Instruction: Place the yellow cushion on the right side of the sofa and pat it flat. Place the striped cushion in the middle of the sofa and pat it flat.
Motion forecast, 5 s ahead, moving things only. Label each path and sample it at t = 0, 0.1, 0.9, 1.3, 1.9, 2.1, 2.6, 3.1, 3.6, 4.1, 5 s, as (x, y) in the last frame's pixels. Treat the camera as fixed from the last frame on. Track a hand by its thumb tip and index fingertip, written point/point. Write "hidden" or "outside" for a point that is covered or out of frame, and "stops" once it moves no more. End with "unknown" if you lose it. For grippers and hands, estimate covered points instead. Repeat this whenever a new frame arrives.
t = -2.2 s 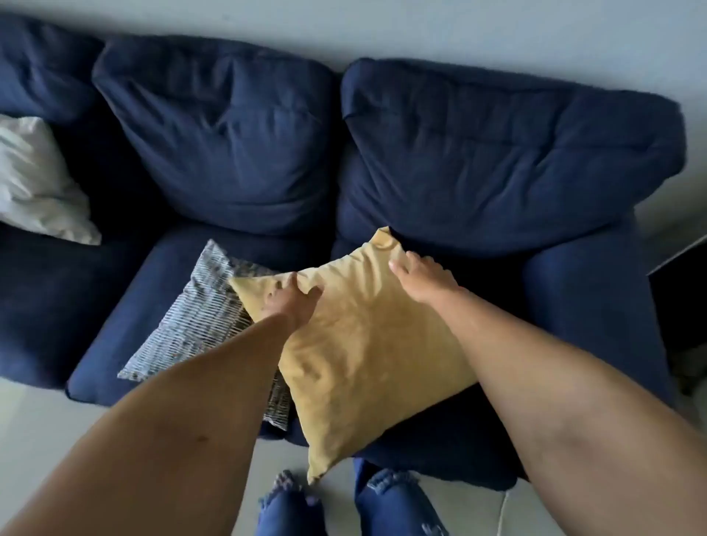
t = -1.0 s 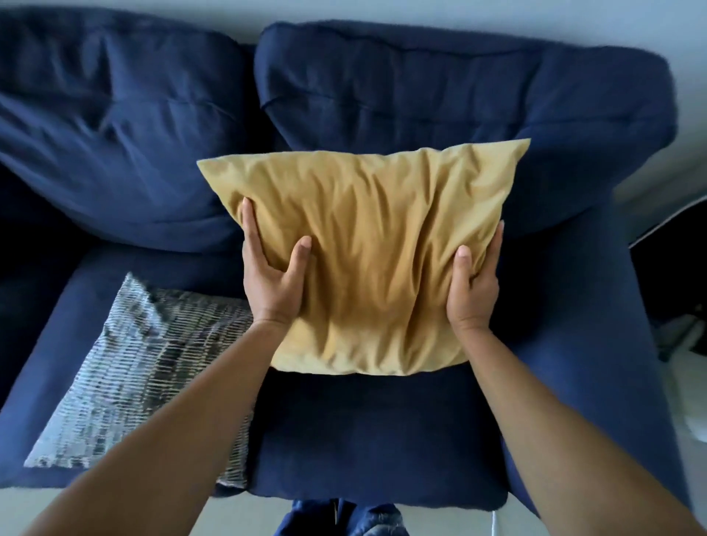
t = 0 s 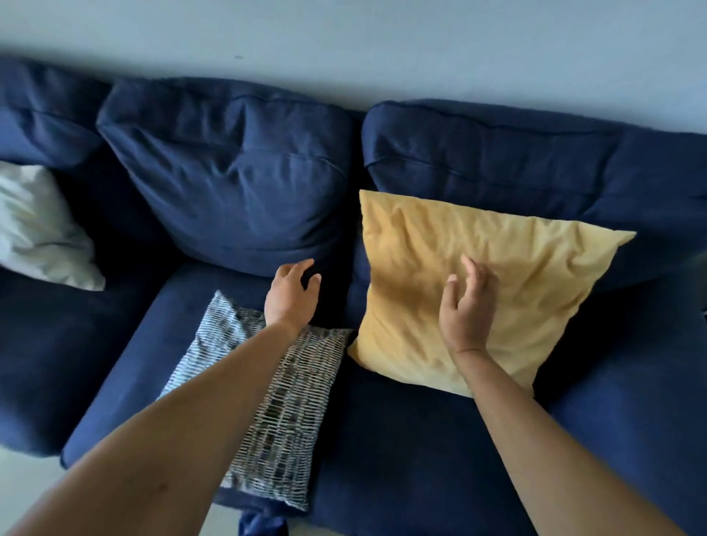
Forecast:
black and white striped cushion: (265, 398) (265, 398) (229, 394) (168, 249) (196, 245) (191, 224) (190, 223) (196, 224) (211, 233) stops
left hand: (316, 274)/(309, 259) (282, 285)/(276, 271) (207, 340)/(184, 325) (134, 245)/(106, 218) (149, 202)/(150, 198) (134, 181)/(134, 187) (119, 168)/(125, 176) (118, 173)/(116, 172) (184, 207)/(179, 181) (182, 204)/(173, 179) (175, 211)/(160, 186)
right hand: (456, 280)/(466, 262) (413, 282)/(419, 265) (287, 354)/(328, 363) (240, 263)/(287, 251) (279, 221)/(303, 218) (289, 206)/(298, 213) (295, 202)/(303, 207) (292, 201)/(307, 200) (251, 212)/(258, 184) (218, 238)/(224, 209) (263, 222)/(279, 202)

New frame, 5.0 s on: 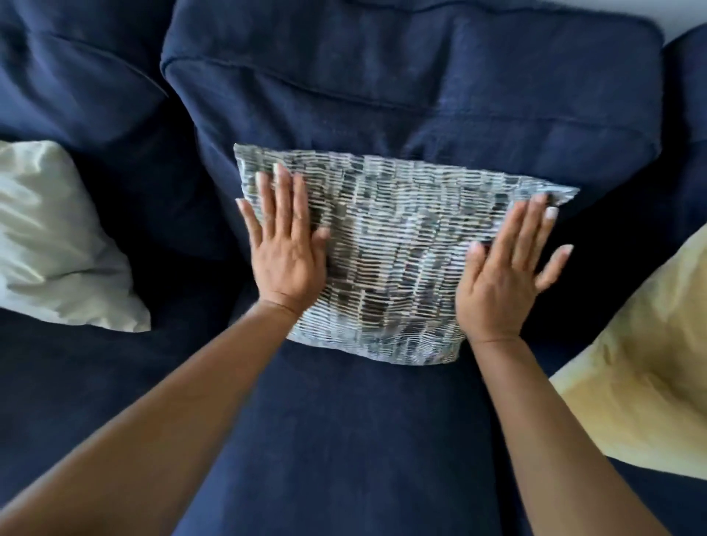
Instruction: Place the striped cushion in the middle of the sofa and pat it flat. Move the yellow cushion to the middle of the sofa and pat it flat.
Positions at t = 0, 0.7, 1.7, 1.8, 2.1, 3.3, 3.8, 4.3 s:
yellow cushion: (654, 365) (654, 365) (654, 365) (654, 365) (654, 365) (654, 365) outside outside
left hand: (319, 219)/(290, 176) (361, 225)/(353, 176) (317, 193)/(286, 138) (376, 239)/(357, 173) (314, 268)/(285, 177) outside/(637, 356) outside/(692, 234) outside
right hand: (486, 241)/(531, 207) (400, 222)/(421, 173) (466, 222)/(507, 175) (398, 244)/(420, 190) (456, 257)/(497, 198) outside outside outside

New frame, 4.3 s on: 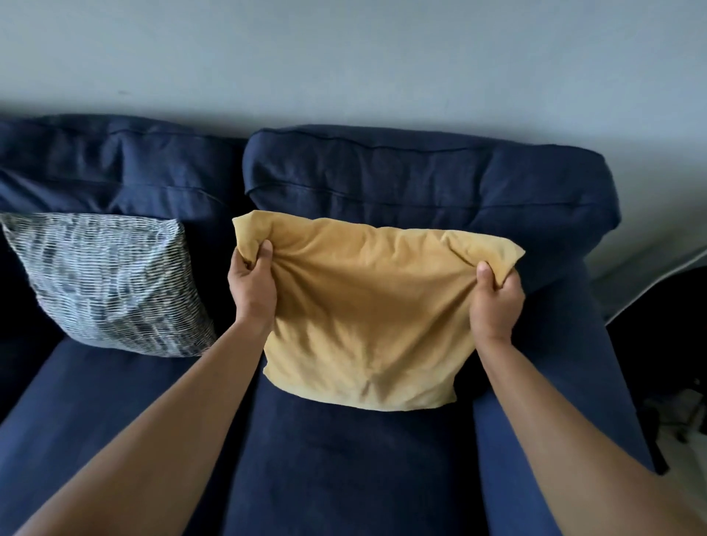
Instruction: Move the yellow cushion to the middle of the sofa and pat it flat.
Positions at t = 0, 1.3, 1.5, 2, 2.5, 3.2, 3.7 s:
left hand: (269, 241)/(270, 239) (309, 243)/(296, 216) (306, 239)/(293, 212) (342, 326)/(337, 295) (333, 322)/(327, 292) (297, 270)/(286, 239) (307, 238)/(294, 209)
right hand: (485, 264)/(484, 265) (382, 263)/(400, 228) (338, 314)/(341, 278) (406, 307)/(421, 281) (363, 357)/(364, 329) (442, 293)/(459, 266) (429, 255)/(439, 230)

